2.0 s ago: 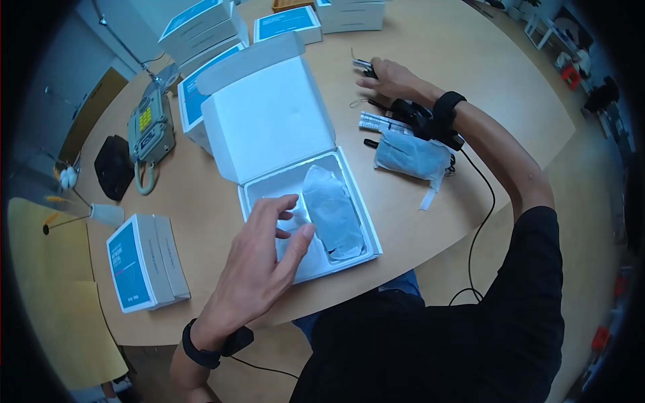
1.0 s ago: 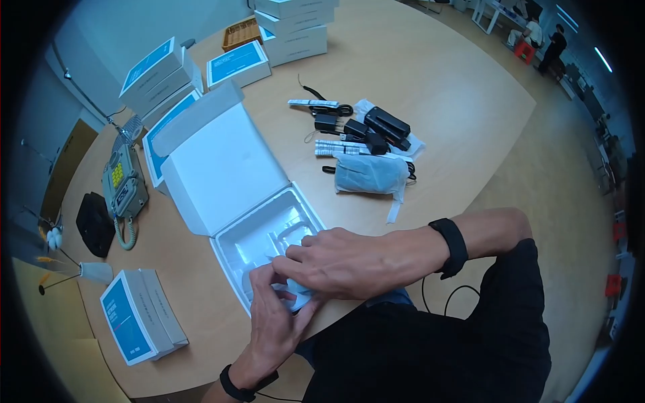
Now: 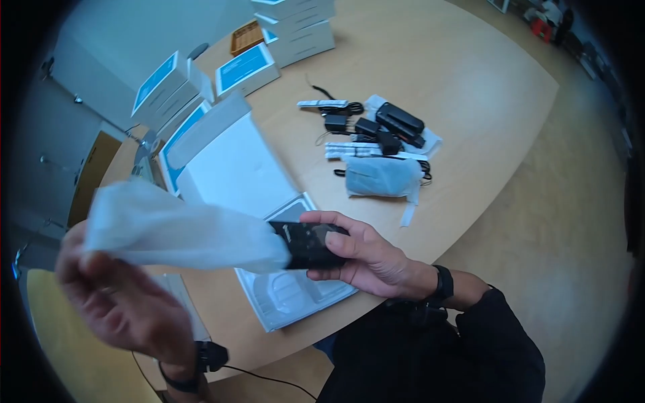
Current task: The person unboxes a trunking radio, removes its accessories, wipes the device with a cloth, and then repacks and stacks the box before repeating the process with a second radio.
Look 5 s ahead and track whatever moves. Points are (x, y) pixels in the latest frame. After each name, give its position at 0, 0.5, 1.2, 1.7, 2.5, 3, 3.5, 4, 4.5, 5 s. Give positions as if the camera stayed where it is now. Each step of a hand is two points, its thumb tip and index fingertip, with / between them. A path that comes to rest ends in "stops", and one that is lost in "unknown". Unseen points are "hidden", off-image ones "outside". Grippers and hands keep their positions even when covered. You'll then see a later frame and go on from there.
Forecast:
white and blue radio box: (277, 227) (277, 227) (277, 227) (277, 227) (277, 227) (277, 227) (277, 227) (278, 237) (282, 261) (314, 280)
black handheld radio: (305, 246) (383, 195) (424, 94) (420, 101) stops
translucent white sleeve: (186, 230) (382, 150) (421, 80) (425, 85) stops
black handheld radio: (381, 177) (381, 177) (381, 177) (379, 178) (385, 212) (442, 204) (460, 131) (452, 137) stops
translucent white sleeve: (385, 178) (385, 178) (385, 178) (379, 179) (369, 214) (295, 117) (443, 152) stops
left hand: (98, 261)/(100, 234) (350, 150)/(351, 154) (318, 241)/(316, 214) (323, 253)/(318, 224) (370, 217)/(377, 178) (213, 133)/(220, 98) (276, 248)/(264, 215) (201, 216)/(208, 216) (238, 291)/(224, 258) (267, 320)/(239, 270)
right hand: (336, 232)/(307, 213) (428, 166)/(399, 155) (434, 70)/(434, 78) (386, 186)/(384, 149) (410, 254)/(362, 175) (457, 216)/(406, 175) (460, 122)/(456, 132) (322, 158)/(331, 139) (309, 228)/(295, 197) (327, 253)/(299, 213)

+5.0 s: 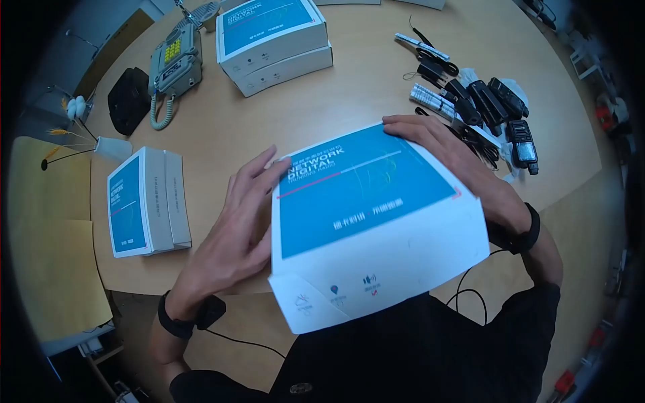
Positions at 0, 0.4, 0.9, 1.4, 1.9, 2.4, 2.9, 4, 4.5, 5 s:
white and blue radio box: (371, 212) (332, 226) (335, 157) (342, 169) (355, 203) (355, 215) (328, 146) (324, 120) (335, 147) (107, 198)
left hand: (294, 242)/(287, 165) (272, 224)/(221, 189) (249, 113)/(216, 83) (276, 175)/(270, 148) (307, 255)/(306, 191) (327, 290)/(326, 260) (246, 181)/(228, 122) (210, 100)/(198, 131) (269, 200)/(257, 108) (124, 242)/(93, 225)
right hand: (407, 185)/(396, 129) (395, 137)/(394, 129) (407, 100)/(390, 60) (406, 142)/(396, 113) (424, 216)/(412, 159) (407, 268)/(411, 244) (428, 168)/(437, 111) (422, 46)/(448, 83) (407, 173)/(397, 92) (328, 274)/(287, 255)

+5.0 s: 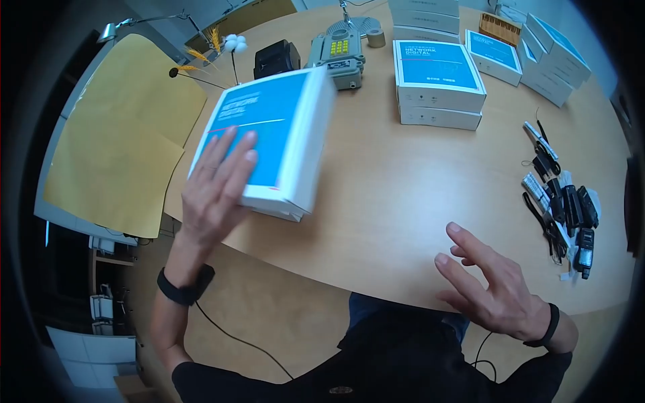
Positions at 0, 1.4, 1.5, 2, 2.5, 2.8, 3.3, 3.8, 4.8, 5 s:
white and blue radio box: (264, 139) (252, 143) stops
white and blue radio box: (438, 75) (438, 75) (434, 73) (465, 175) (455, 261) (460, 244) (453, 224) (479, 235) stops
black cable, strap and white packet bundle: hidden hidden hidden hidden hidden (451, 232) (463, 215) (494, 189) (545, 259) (545, 259)
black USB power adapter: hidden hidden hidden hidden hidden (415, 265) (415, 265) (415, 265) (433, 236) (497, 250)
left hand: (260, 185)/(260, 153) (404, 77)/(381, 60) (402, 52)/(391, 55) (424, 220)/(431, 170) (391, 291)/(408, 283) (439, 96)/(428, 58) (442, 225)/(447, 220) (462, 217)/(464, 200) (430, 259)/(450, 232) (483, 263)/(521, 238)
right hand: (445, 287)/(442, 259) (483, 73)/(481, 92) (462, 70)/(465, 86) (501, 211)/(511, 185) (511, 328)/(522, 280) (450, 313)/(469, 293) (463, 303)/(470, 288) (492, 302)/(506, 262) (471, 292)/(495, 239) (494, 268)/(499, 227)

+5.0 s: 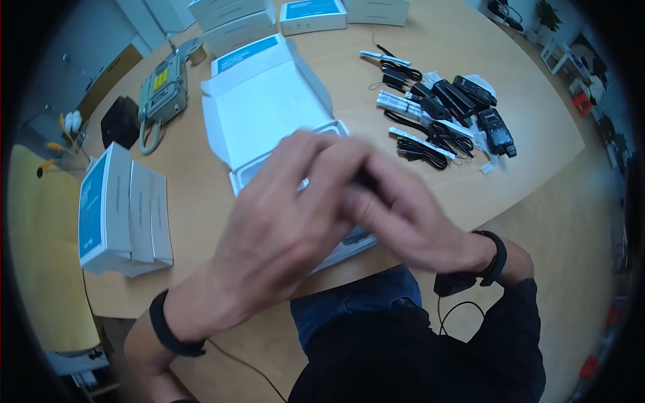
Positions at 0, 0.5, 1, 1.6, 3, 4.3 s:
white and blue radio box: (292, 161) (296, 174) (294, 164) (303, 165) (303, 165) (315, 217)
black handheld radio: (345, 204) (345, 204) (336, 204) (361, 156) (449, 163) hidden
translucent white sleeve: (341, 197) (341, 197) (334, 201) (345, 154) (416, 137) (416, 137)
black USB power adapter: (363, 181) (396, 150) (419, 128) (419, 128) hidden hidden
left hand: (335, 204)/(353, 141) (323, 274)/(312, 265) (322, 267)/(301, 264) (319, 164)/(316, 135) (237, 138)/(222, 125) (229, 233)/(239, 183)
right hand: (339, 201)/(326, 150) (337, 181)/(335, 138) (337, 228)/(318, 178) (411, 141)/(359, 131) (458, 164)/(463, 147) (384, 176)/(346, 133)

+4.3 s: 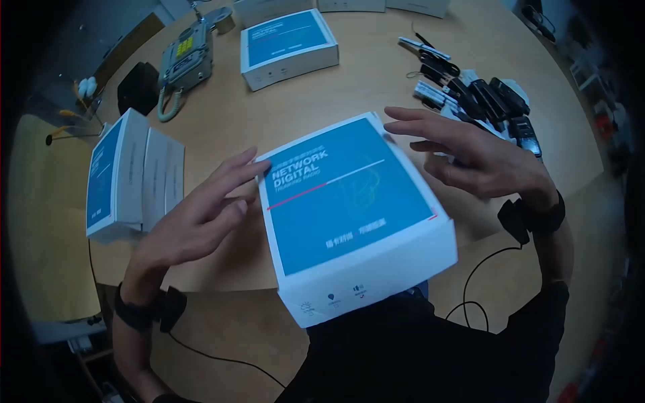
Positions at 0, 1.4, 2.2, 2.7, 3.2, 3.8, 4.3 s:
white and blue radio box: (353, 207) (296, 104) (303, 128) (69, 120) (93, 169) stops
left hand: (254, 213)/(268, 160) (195, 88)/(196, 101) (255, 194)/(235, 80) (82, 169)/(39, 146) (99, 224)/(70, 189) (167, 243)/(117, 195) (309, 22)/(284, 13)
right hand: (422, 170)/(389, 121) (383, 27)/(408, 49) (388, 138)/(363, 43) (412, 242)/(421, 203) (398, 224)/(388, 207) (392, 222)/(384, 208) (399, 222)/(390, 207)

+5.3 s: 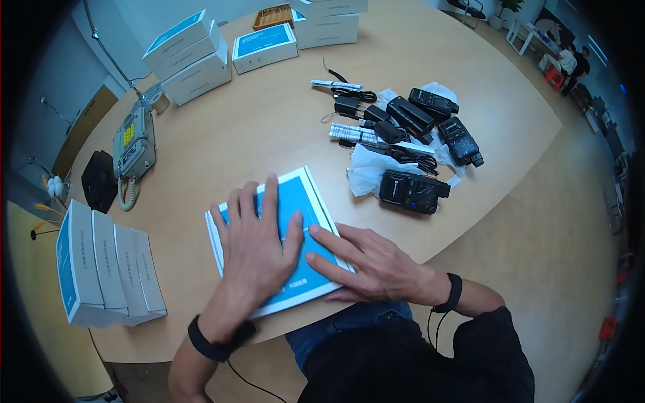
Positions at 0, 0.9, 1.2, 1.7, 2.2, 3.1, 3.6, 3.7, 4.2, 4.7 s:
white and blue radio box: (280, 242) (292, 275) (286, 274) (262, 265) (276, 246) (276, 246) (276, 246) (276, 246) (276, 246) (266, 241)
black handheld radio: hidden hidden hidden (313, 270) (313, 270) (313, 270) (313, 270) (313, 270) (313, 270) (298, 273)
translucent white sleeve: hidden hidden hidden (312, 266) (312, 266) (312, 266) (312, 266) (312, 266) (312, 266) (297, 270)
black cable, adapter and white packet bundle: hidden hidden hidden (253, 261) (264, 231) (308, 132) (326, 104) (324, 124) (314, 143) (314, 143)
left hand: (293, 220)/(265, 180) (290, 342)/(283, 323) (286, 345)/(282, 323) (118, 185)/(108, 155) (258, 278)/(251, 238) (285, 179)/(286, 177) (330, 121)/(327, 116) (324, 122)/(319, 120) (277, 308)/(254, 270) (297, 328)/(274, 297)
right hand: (330, 294)/(314, 255) (346, 325)/(341, 302) (345, 306)/(337, 294) (339, 309)/(328, 283) (315, 303)/(302, 274) (272, 187)/(282, 139) (307, 109)/(322, 117) (310, 118)/(323, 123) (301, 257)/(286, 217) (298, 287)/(278, 250)

